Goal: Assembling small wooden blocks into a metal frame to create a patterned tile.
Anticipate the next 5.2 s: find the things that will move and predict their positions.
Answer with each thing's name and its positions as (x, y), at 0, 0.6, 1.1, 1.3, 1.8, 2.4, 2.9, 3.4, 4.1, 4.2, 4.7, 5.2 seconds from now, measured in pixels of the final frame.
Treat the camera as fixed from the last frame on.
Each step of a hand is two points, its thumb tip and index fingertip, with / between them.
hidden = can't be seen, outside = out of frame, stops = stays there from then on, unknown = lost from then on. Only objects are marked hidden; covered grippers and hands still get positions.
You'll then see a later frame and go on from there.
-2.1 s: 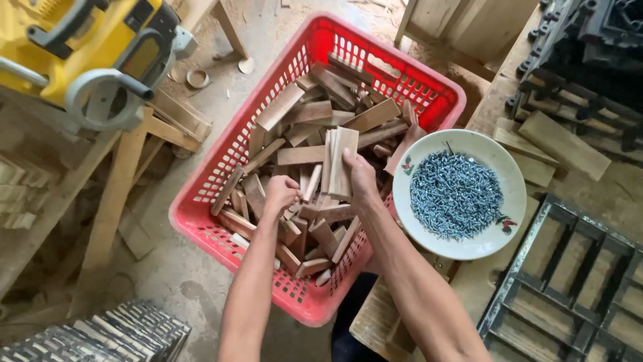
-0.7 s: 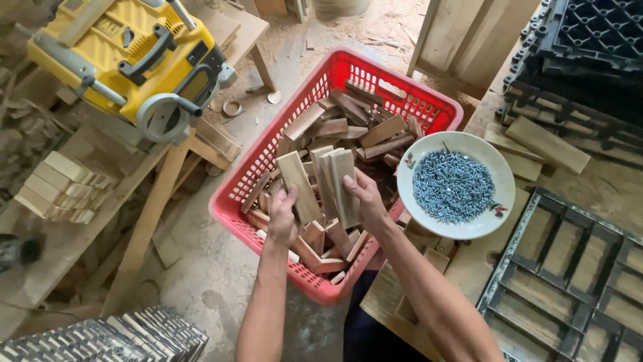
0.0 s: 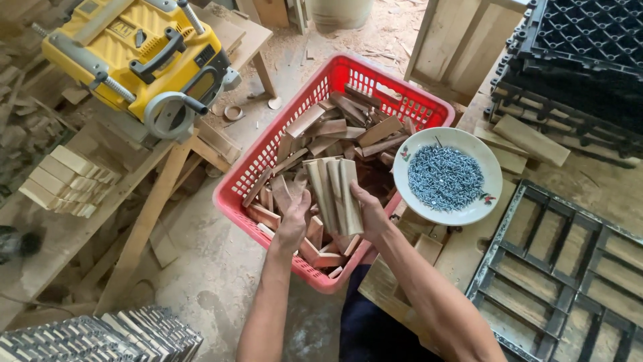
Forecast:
bundle of wooden blocks: (335, 196) (351, 171) (368, 179) (363, 178) (353, 176) (337, 187) (353, 199) (403, 253) (431, 279) (431, 277) (429, 278) (409, 264)
left hand: (301, 192)/(311, 183) (336, 204)/(333, 192) (334, 193)/(314, 183) (328, 188)/(325, 194) (305, 184)/(298, 169) (317, 197)/(311, 183) (370, 224)/(328, 192) (432, 301)/(368, 223) (442, 292)/(428, 237) (443, 290)/(429, 238) (447, 292)/(422, 241) (381, 272)/(382, 221)
right hand: (348, 180)/(332, 188) (359, 154)/(355, 148) (368, 156)/(367, 159) (364, 155)/(364, 156) (363, 162)/(354, 155) (363, 171)/(343, 184) (384, 186)/(352, 195) (431, 236)/(403, 248) (463, 263)/(432, 272) (462, 264)/(431, 272) (459, 262)/(429, 269) (420, 303)/(422, 246)

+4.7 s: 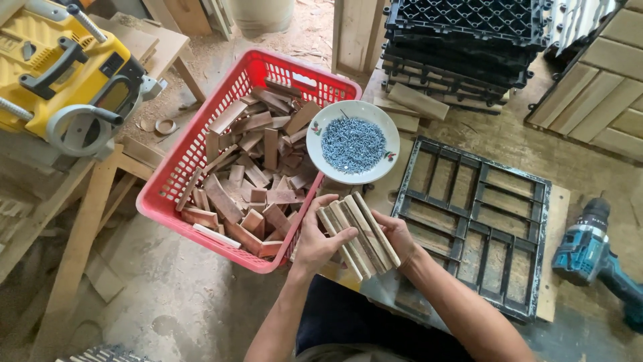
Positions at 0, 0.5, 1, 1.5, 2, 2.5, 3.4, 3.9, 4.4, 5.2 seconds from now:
bundle of wooden blocks: (358, 235) (338, 226) (347, 209) (355, 210) (342, 209) (356, 200) (359, 198) (370, 195) stops
left hand: (356, 234)/(333, 196) (292, 225)/(299, 187) (366, 247)/(333, 171) (368, 243)/(350, 180) (347, 235)/(324, 181) (352, 188)/(336, 199) (307, 189)/(301, 188) (257, 184)/(252, 184) (264, 177)/(252, 173) (275, 165)/(257, 169)
right hand: (367, 207)/(345, 221) (346, 255)/(336, 202) (332, 246)/(346, 181) (336, 243)/(348, 185) (350, 240)/(351, 194) (351, 203)/(362, 197) (351, 180)/(360, 179) (262, 155)/(269, 157) (300, 172)/(311, 173) (286, 184)/(308, 185)

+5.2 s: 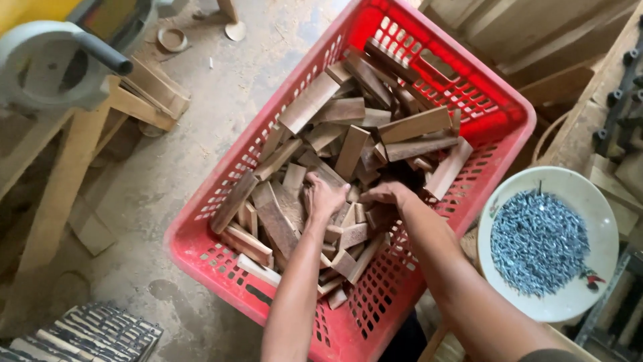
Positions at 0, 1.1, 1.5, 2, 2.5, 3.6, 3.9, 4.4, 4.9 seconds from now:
bundle of wooden blocks: hidden (319, 204) (333, 250) (358, 299) (363, 319) (399, 358) outside outside outside
left hand: (354, 187)/(321, 178) (305, 222)/(289, 215) (293, 242)/(286, 229) (347, 307)/(320, 275) (358, 317)/(340, 282) (403, 358)/(378, 330) outside/(369, 347) outside outside/(352, 354)
right hand: (353, 202)/(374, 201) (339, 208)/(361, 194) (340, 239)/(346, 249) (398, 308)/(393, 267) (401, 342)/(398, 305) (457, 341)/(441, 334) outside/(447, 334) outside/(466, 349) outside/(492, 356)

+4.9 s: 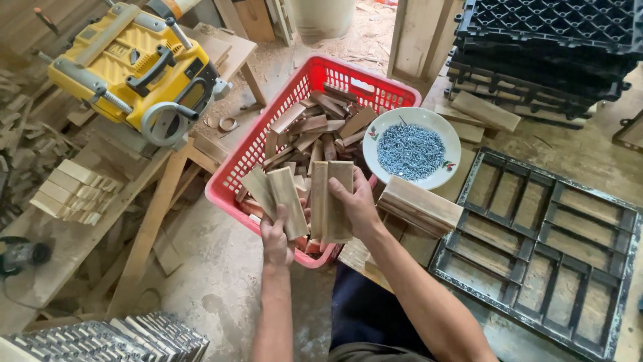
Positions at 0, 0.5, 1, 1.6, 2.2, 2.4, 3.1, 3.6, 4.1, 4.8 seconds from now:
bundle of wooden blocks: (306, 201) (316, 198) (325, 204) (323, 214) (381, 244) (372, 234) (381, 237) (382, 234) (391, 224) (412, 236)
left hand: (280, 200)/(282, 194) (283, 200)/(291, 198) (360, 234)/(297, 179) (337, 228)/(313, 199) (376, 237)/(363, 213) (376, 237)/(359, 211) (376, 241)/(360, 211) (378, 235)/(373, 232) (396, 251)/(369, 208) (308, 189)/(301, 195)
right hand: (331, 180)/(338, 168) (318, 182)/(322, 162) (342, 168)/(312, 173) (317, 226)/(324, 187) (385, 253)/(391, 224) (384, 251)/(391, 228) (396, 273)/(380, 250) (414, 251)/(379, 232) (411, 244)/(401, 225) (362, 257)/(354, 244)

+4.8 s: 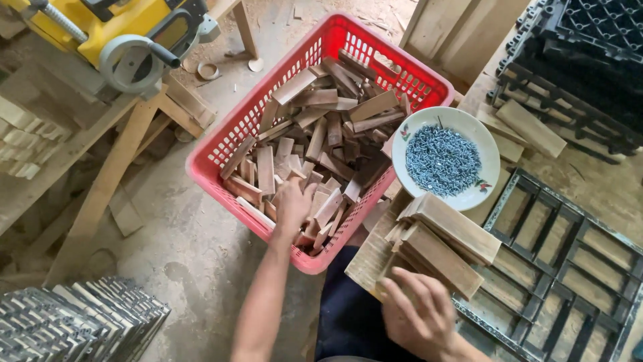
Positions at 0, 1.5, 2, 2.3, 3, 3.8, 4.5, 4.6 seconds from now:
flat brown wooden block: hidden (337, 209) (398, 252) (395, 244) (410, 249) (484, 289) (463, 267) (462, 268)
flat tan wooden block: hidden (359, 186) (428, 232) (462, 247) (456, 266) stops
left hand: (316, 184)/(305, 189) (293, 155)/(302, 152) (414, 228)/(397, 180) (383, 206)/(401, 184) (378, 209)/(403, 185) (452, 265)/(459, 239) (410, 246)/(415, 218) (410, 247)/(416, 220)
right hand: (389, 293)/(385, 280) (403, 200)/(411, 189) (412, 262)/(442, 224) (462, 277)/(482, 244) (455, 311)/(473, 276) (487, 329)/(510, 292) (494, 299)/(518, 285) (503, 302)/(525, 292)

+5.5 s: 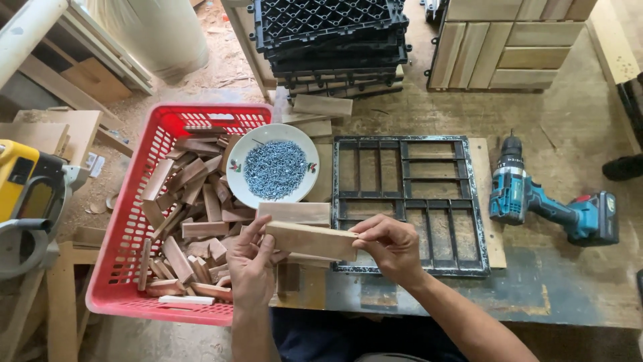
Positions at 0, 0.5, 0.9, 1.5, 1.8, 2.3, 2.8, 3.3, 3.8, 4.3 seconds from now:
flat brown wooden block: (311, 240) (326, 226) (396, 216) (415, 227) (431, 216) (447, 219) (469, 231) (468, 222) (470, 228) (470, 228)
left hand: (271, 237)/(267, 218) (289, 220)/(286, 201) (352, 192)/(358, 171) (405, 238)/(376, 188) (415, 218)/(420, 201) (421, 230)/(418, 214) (467, 290)/(452, 277) (435, 265)/(425, 219) (428, 269)/(422, 225) (337, 253)/(320, 205)
right hand: (357, 243)/(361, 241) (367, 218)/(357, 233) (424, 211)/(399, 213) (434, 245)/(409, 221) (416, 253)/(427, 220) (468, 235)/(462, 209) (453, 255)/(459, 235) (451, 243)/(455, 223) (472, 254)/(466, 223) (380, 235)/(375, 218)

